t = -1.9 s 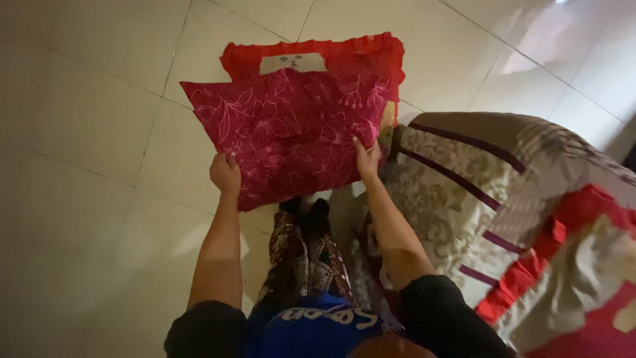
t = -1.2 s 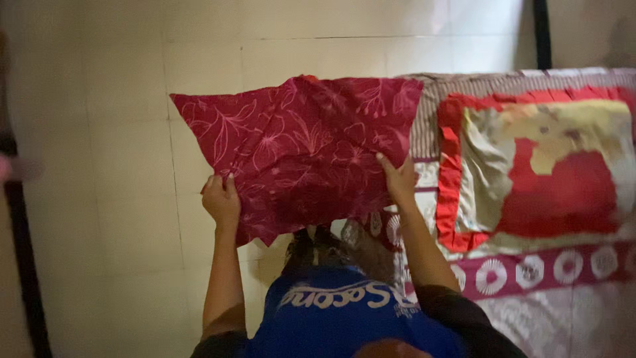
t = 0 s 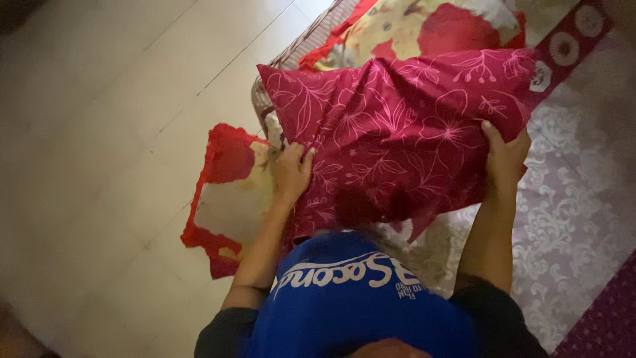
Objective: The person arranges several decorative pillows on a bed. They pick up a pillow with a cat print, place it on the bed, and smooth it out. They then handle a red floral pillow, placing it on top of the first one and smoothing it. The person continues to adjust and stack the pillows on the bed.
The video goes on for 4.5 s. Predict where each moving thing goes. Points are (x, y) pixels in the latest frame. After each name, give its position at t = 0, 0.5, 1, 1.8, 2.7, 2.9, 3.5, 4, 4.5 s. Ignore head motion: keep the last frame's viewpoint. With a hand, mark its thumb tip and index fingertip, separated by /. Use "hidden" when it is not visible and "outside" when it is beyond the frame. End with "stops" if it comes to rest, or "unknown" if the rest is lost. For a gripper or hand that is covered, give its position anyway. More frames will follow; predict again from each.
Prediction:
magenta floral pillow: (393, 139) (409, 76) (413, 31) (403, 22) (399, 29) (401, 22) (403, 31) (407, 23) (398, 33)
left hand: (312, 151)/(301, 158) (330, 106)/(318, 116) (354, 96)/(342, 108) (345, 52)/(336, 53) (360, 2)/outside outside outside (408, 22)/outside (420, 4)/outside
right hand: (485, 123)/(502, 106) (505, 45)/(535, 36) outside outside (450, 60)/(464, 57) (451, 56)/(467, 53) (457, 67)/(476, 81) (420, 36)/(437, 10) (424, 13)/outside

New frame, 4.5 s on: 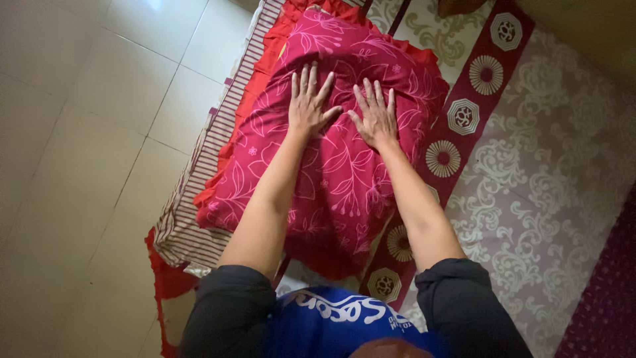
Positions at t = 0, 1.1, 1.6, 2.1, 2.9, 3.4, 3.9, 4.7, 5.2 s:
magenta floral pillow: (328, 141) (329, 133) (338, 144) (339, 142) (328, 142) (329, 132) (334, 136) (326, 141) (335, 168)
red ruffled pillow with yellow animal and heart print: (253, 92) (253, 92) (253, 92) (253, 92) (253, 92) (253, 92) (253, 92) (253, 92) (279, 87)
left hand: (342, 107)/(331, 70) (305, 136)/(293, 109) (298, 175)/(281, 150) (236, 183)/(236, 183) (228, 184)/(227, 190) (204, 186)/(203, 184) (270, 125)/(245, 110) (278, 121)/(248, 108) (290, 136)/(276, 124)
right hand: (349, 112)/(357, 84) (365, 132)/(384, 116) (349, 175)/(369, 158) (356, 227)/(376, 226) (356, 235)/(351, 232) (348, 240)/(343, 236) (395, 172)/(396, 172) (392, 162)/(379, 162) (406, 183)/(399, 170)

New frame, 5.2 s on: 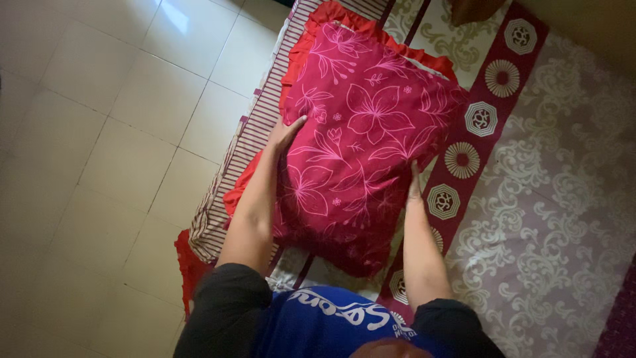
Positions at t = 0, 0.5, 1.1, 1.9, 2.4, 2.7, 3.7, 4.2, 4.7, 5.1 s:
magenta floral pillow: (348, 147) (359, 141) (366, 102) (368, 102) (366, 110) (367, 105) (367, 112) stops
red ruffled pillow with yellow animal and heart print: (293, 75) (305, 65) (266, 127) (303, 56) (304, 46) stops
left hand: (305, 119)/(292, 112) (312, 120)/(303, 109) (312, 82)/(288, 69) (287, 111)/(280, 127) (280, 108)/(274, 109) (314, 100)/(290, 87) (359, 100)/(349, 73) (354, 85)/(342, 55) (367, 73)/(357, 41) (353, 92)/(343, 65)
right hand: (417, 157)/(410, 149) (421, 157)/(406, 153) (426, 116)/(424, 119) (419, 153)/(407, 153) (415, 159)/(424, 161) (429, 131)/(435, 137) (384, 104)/(400, 81) (391, 95)/(410, 73) (393, 73)/(408, 51) (409, 96)/(432, 82)

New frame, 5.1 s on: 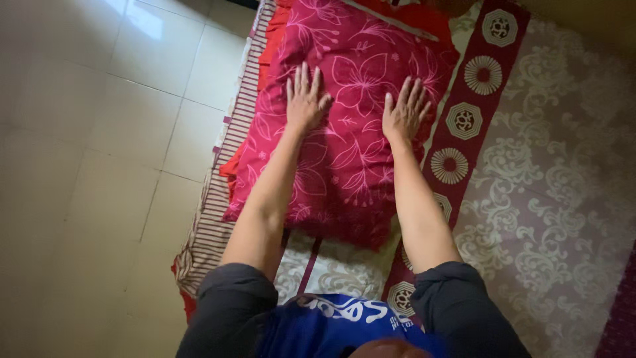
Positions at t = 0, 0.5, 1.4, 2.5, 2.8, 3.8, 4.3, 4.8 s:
magenta floral pillow: (338, 121) (338, 121) (338, 121) (347, 114) (350, 114) (355, 164) stops
left hand: (330, 95)/(316, 66) (330, 166)/(323, 139) (316, 159)/(305, 132) (260, 167)/(248, 168) (254, 195)/(243, 188) outside outside outside
right hand: (388, 93)/(412, 76) (339, 162)/(363, 137) (343, 159)/(356, 136) (376, 184)/(397, 189) (378, 199)/(399, 188) (285, 339)/(276, 323) outside outside

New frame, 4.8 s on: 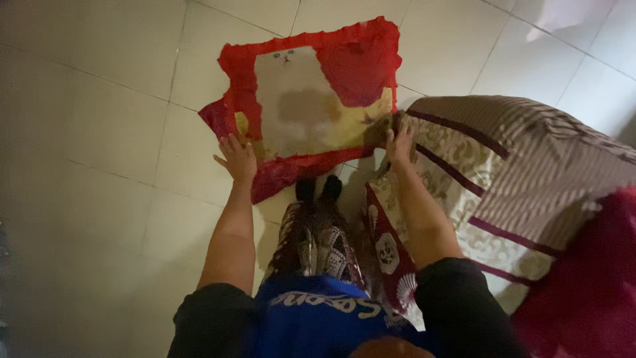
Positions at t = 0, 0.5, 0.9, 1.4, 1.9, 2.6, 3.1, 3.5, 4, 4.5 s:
red ruffled pillow with white cat print: (308, 97) (308, 97) (302, 70) (300, 86) (325, 130) (385, 175) (387, 183) (391, 186) (424, 202) (478, 228)
left hand: (248, 142)/(230, 133) (225, 90)/(210, 90) (230, 86)/(210, 100) (240, 97)/(235, 114) (249, 139)/(242, 152) (292, 157)/(282, 165) (296, 161)/(284, 167) (297, 159)/(279, 158) (328, 159)/(315, 167) (378, 167)/(360, 163)
right hand: (389, 125)/(406, 113) (381, 77)/(394, 66) (378, 71)/(396, 74) (372, 74)/(392, 71) (414, 119)/(418, 117) (496, 179)/(504, 175) (503, 184)/(514, 183) (513, 197)/(523, 190) (549, 231)/(551, 225) (603, 275)/(603, 273)

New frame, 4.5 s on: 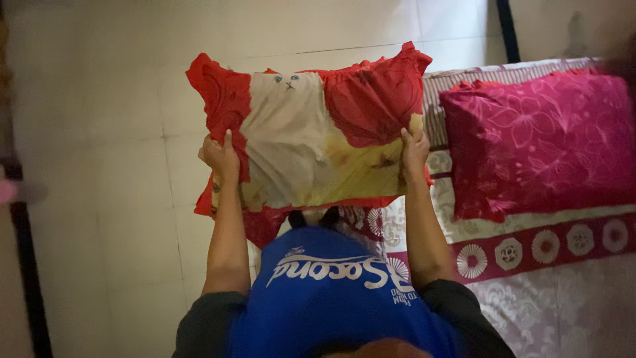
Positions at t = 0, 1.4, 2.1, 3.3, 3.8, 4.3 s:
red ruffled pillow with white cat print: (316, 137) (483, 109) (575, 104) (584, 94) (589, 85) (581, 91)
left hand: (230, 131)/(218, 136) (399, 51)/(386, 54) (480, 55)/(465, 58) (474, 141)/(451, 135) (528, 61)/(523, 60) (561, 41)/(532, 42)
right hand: (404, 130)/(408, 132) (572, 154)/(582, 156) outside outside (629, 144)/outside (602, 147)/(599, 161)

